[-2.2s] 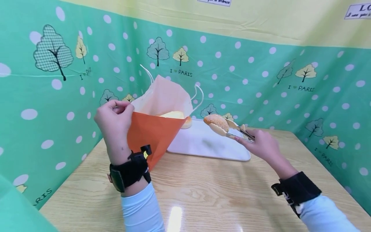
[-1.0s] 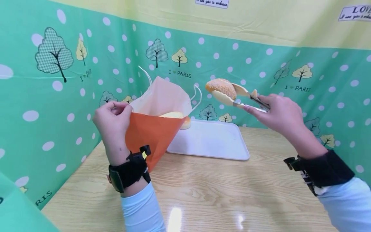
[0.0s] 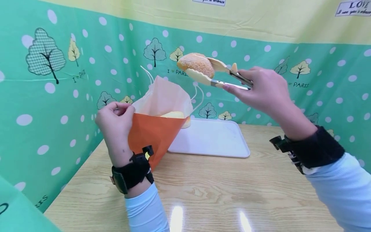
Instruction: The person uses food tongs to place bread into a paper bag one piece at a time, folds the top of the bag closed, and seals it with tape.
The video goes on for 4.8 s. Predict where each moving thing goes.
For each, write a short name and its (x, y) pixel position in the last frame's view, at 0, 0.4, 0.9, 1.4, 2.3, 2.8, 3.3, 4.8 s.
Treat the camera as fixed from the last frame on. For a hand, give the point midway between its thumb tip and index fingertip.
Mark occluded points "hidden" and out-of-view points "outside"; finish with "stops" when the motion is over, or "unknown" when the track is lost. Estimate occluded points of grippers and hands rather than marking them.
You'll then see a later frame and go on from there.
cream-tipped metal food tongs: (219, 77) (202, 91) (189, 105) (186, 105) (205, 82) (222, 97) (204, 124) (207, 135)
oblong sesame bread roll: (196, 65) (181, 83) (169, 100) (157, 107) hidden hidden hidden hidden
round glossy bun: (187, 122) (187, 122) (187, 122) (187, 122) (187, 122) (187, 122) (187, 122) (196, 131)
right hand: (229, 79) (210, 91) (193, 106) (190, 105) (210, 85) (225, 105) (207, 129) (210, 140)

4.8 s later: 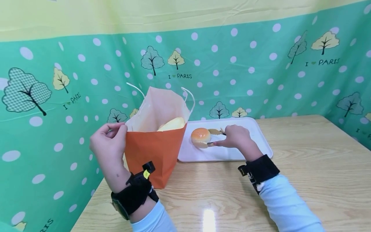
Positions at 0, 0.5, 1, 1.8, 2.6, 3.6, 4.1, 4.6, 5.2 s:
cream-tipped metal food tongs: (214, 139) (215, 139) (217, 133) (227, 122) (239, 111) (239, 97) (226, 98) (207, 112) (197, 118)
round glossy bun: (201, 137) (200, 137) (202, 130) (209, 115) (218, 98) (213, 74) (195, 73) (173, 92) (168, 102)
right hand: (219, 144) (219, 143) (223, 139) (237, 130) (244, 111) (248, 100) (232, 102) (213, 114) (203, 120)

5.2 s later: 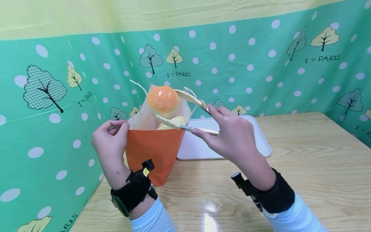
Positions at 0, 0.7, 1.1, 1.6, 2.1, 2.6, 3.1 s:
cream-tipped metal food tongs: (193, 117) (192, 118) (191, 118) (191, 117) (236, 90) (291, 106) (291, 130)
round glossy bun: (163, 101) (163, 103) (165, 106) (165, 110) hidden hidden hidden
orange paper bag: (154, 137) (154, 137) (154, 137) (148, 137) (145, 138) (145, 137) (157, 136)
left hand: (122, 121) (122, 122) (121, 122) (108, 126) (98, 127) (95, 122) (122, 101)
right hand: (199, 119) (197, 121) (197, 121) (198, 121) (245, 97) (295, 116) (301, 135)

